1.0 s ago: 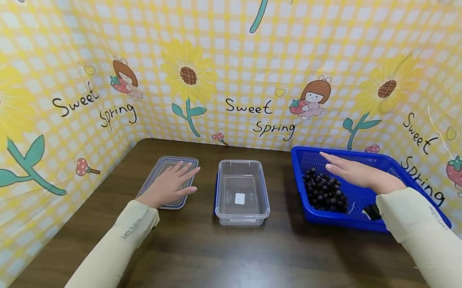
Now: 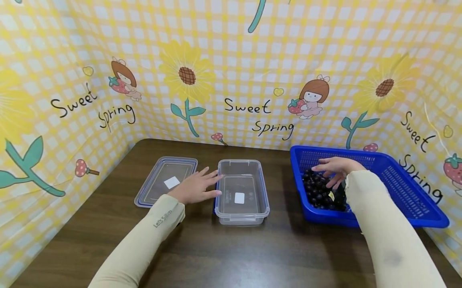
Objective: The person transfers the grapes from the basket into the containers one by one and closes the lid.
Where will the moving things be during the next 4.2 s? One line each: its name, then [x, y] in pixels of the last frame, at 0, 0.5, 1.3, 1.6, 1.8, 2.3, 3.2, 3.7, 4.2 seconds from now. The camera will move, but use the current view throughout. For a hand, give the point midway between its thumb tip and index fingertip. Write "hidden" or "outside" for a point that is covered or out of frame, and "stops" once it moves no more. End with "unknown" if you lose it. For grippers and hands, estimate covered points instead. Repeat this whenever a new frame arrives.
dark purple grape bunch: [313, 188] [313, 188] [312, 188] [312, 189] [312, 189] [313, 190] [317, 178] [324, 171] [313, 167]
right hand: [308, 164] [300, 173] [297, 177] unknown

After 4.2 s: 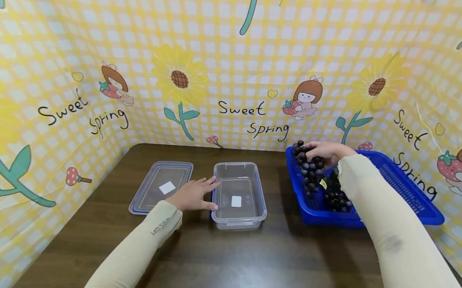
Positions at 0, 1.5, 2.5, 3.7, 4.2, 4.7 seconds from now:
dark purple grape bunch: [309, 168] [238, 178] [228, 196] stops
right hand: [294, 154] [228, 164] [219, 183] [245, 157] [285, 160] [322, 161]

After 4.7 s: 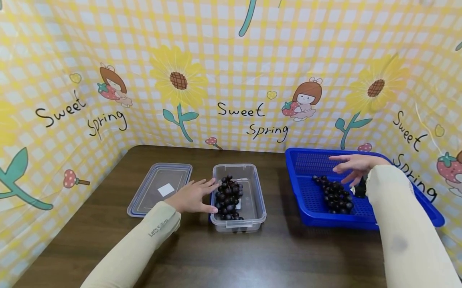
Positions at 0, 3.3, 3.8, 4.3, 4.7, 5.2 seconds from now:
dark purple grape bunch: [336, 194] [344, 174] [339, 174] [327, 171] [314, 172] [299, 168]
right hand: [322, 163] [328, 166] [322, 164] [311, 161] [298, 160] [284, 157]

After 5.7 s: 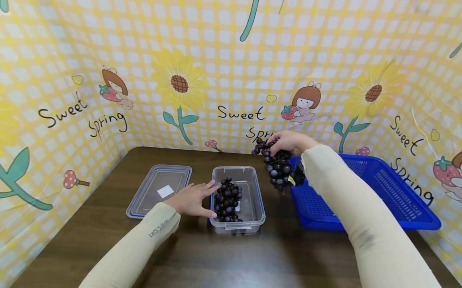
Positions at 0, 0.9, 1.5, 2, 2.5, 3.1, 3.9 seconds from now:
dark purple grape bunch: [276, 164] [248, 178] [244, 195] [245, 198] [243, 200] [243, 199] [240, 199]
right hand: [261, 151] [235, 163] [231, 180] [232, 187] [231, 189] [231, 188] [234, 175]

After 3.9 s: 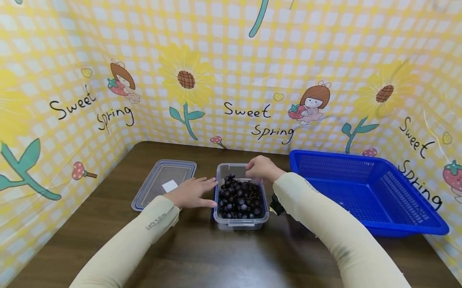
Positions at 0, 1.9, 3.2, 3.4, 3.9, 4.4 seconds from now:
clear plastic lid with blue rim: [167, 185] [167, 187] [177, 168] [192, 168] [231, 161] [238, 163]
left hand: [209, 192] [135, 198] [142, 183] [157, 182] [196, 175] [201, 166]
right hand: [238, 172] [171, 218] [190, 197] [206, 194] [249, 177] [257, 169]

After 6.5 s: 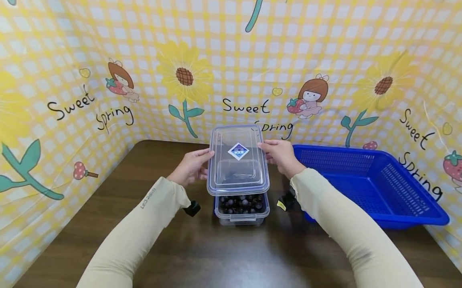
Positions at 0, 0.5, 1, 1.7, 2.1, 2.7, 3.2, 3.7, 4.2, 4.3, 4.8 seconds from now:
clear plastic lid with blue rim: [238, 158] [240, 168] [241, 174] [240, 180] [241, 183] [242, 182] [241, 184] [242, 184] [241, 186] [242, 186] [236, 186]
left hand: [207, 151] [211, 162] [215, 170] [214, 177] [215, 181] [215, 180] [215, 181] [215, 181] [215, 183] [215, 184] [212, 181]
right hand: [252, 143] [251, 158] [250, 168] [249, 175] [250, 177] [253, 180] [253, 180] [253, 181] [253, 184] [252, 186] [246, 182]

